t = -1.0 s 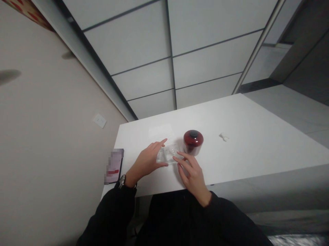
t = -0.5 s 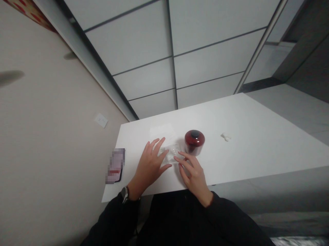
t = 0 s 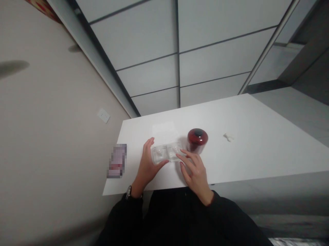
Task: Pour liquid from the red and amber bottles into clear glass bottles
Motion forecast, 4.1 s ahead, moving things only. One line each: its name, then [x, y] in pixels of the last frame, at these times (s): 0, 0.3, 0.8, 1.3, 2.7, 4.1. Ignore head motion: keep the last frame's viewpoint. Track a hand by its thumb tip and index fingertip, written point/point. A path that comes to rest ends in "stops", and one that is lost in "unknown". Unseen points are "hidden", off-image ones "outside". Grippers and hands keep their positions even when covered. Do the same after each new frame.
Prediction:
left hand: [168, 160]/[155, 140] [172, 161]/[156, 135] [172, 160]/[160, 133] [172, 160]/[161, 135] [173, 161]/[162, 137] [163, 150]/[165, 147]
right hand: [183, 163]/[176, 156] [174, 154]/[179, 143] [171, 149]/[174, 140] [171, 149]/[171, 145] [171, 150]/[170, 142] [171, 151]/[169, 141]

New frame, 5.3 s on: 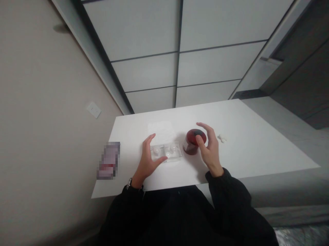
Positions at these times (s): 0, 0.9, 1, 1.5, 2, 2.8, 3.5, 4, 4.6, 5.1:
small black bottle cap: [197, 133] [194, 139] [194, 139] [193, 138] [194, 138] [183, 118] [184, 130] [184, 130] [184, 135] [184, 135]
left hand: [166, 155]/[154, 136] [104, 160]/[98, 145] [103, 161]/[98, 146] [170, 148]/[179, 136] [192, 141]/[206, 131] [184, 122]/[189, 119] [184, 133]/[186, 132] [185, 135]/[188, 135] [158, 155]/[152, 136] [162, 159]/[158, 148]
right hand: [196, 135]/[198, 126] [194, 139]/[191, 135] [193, 139]/[191, 136] [186, 143]/[187, 133] [184, 146]/[196, 132] [185, 146]/[197, 136] [187, 146]/[196, 136] [187, 146]/[196, 137] [203, 166]/[218, 147] [164, 167]/[160, 154]

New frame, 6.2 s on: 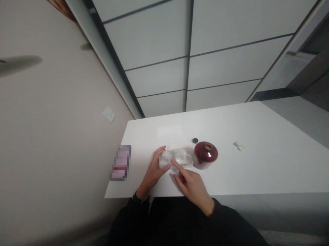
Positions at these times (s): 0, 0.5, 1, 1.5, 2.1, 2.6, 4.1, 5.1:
white spray pump with tube: [166, 155] [166, 156] [160, 151] [157, 149] [158, 148] [155, 139] [166, 135] [166, 135]
left hand: [170, 165]/[165, 152] [169, 165]/[164, 149] [164, 155]/[160, 146] [161, 154]/[153, 140] [162, 152]/[153, 139] [159, 143]/[151, 132] [186, 170]/[190, 145] [186, 164]/[192, 143]
right hand: [174, 174]/[170, 160] [174, 175]/[170, 160] [174, 175]/[170, 160] [174, 176]/[170, 161] [174, 176]/[170, 160] [174, 176]/[170, 160] [187, 172]/[181, 160] [187, 172]/[181, 161]

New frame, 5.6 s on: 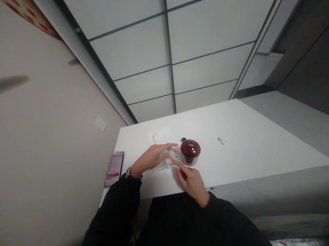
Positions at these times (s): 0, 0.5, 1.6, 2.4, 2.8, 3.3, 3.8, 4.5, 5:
white spray pump with tube: [172, 152] [171, 151] [168, 150] [168, 145] [168, 144] [168, 145] [162, 133] [165, 136] [165, 136]
left hand: [172, 155]/[179, 145] [174, 156]/[177, 147] [171, 156]/[177, 137] [170, 146]/[172, 139] [171, 146]/[173, 138] [170, 146]/[173, 139] [164, 127]/[165, 125] [160, 153]/[158, 139] [160, 171]/[153, 155]
right hand: [176, 169]/[170, 160] [177, 169]/[171, 161] [177, 169]/[171, 160] [177, 169]/[171, 159] [177, 170]/[171, 159] [177, 170]/[171, 159] [177, 169]/[171, 159] [176, 169]/[171, 159] [186, 172]/[182, 167]

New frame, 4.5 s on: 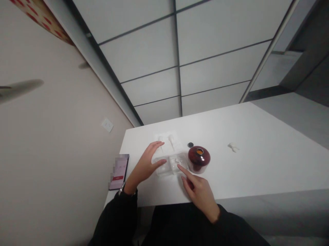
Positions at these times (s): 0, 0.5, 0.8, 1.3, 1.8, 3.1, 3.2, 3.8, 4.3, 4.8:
dark red round bottle: [198, 159] [198, 159] [198, 160] [192, 186] [184, 180] stops
square clear glass bottle: [163, 167] [161, 171] [163, 177] [159, 182] [157, 179] stops
left hand: [166, 159]/[164, 144] [165, 177]/[158, 160] [166, 188]/[158, 170] [162, 194]/[153, 171] [159, 191]/[150, 163] [163, 189]/[166, 159] [163, 189]/[166, 159] [162, 189]/[166, 158] stops
right hand: [183, 177]/[177, 165] [194, 181]/[189, 176] [193, 168]/[210, 148] [187, 196]/[195, 174] [179, 191]/[187, 167] [180, 193]/[187, 170] stops

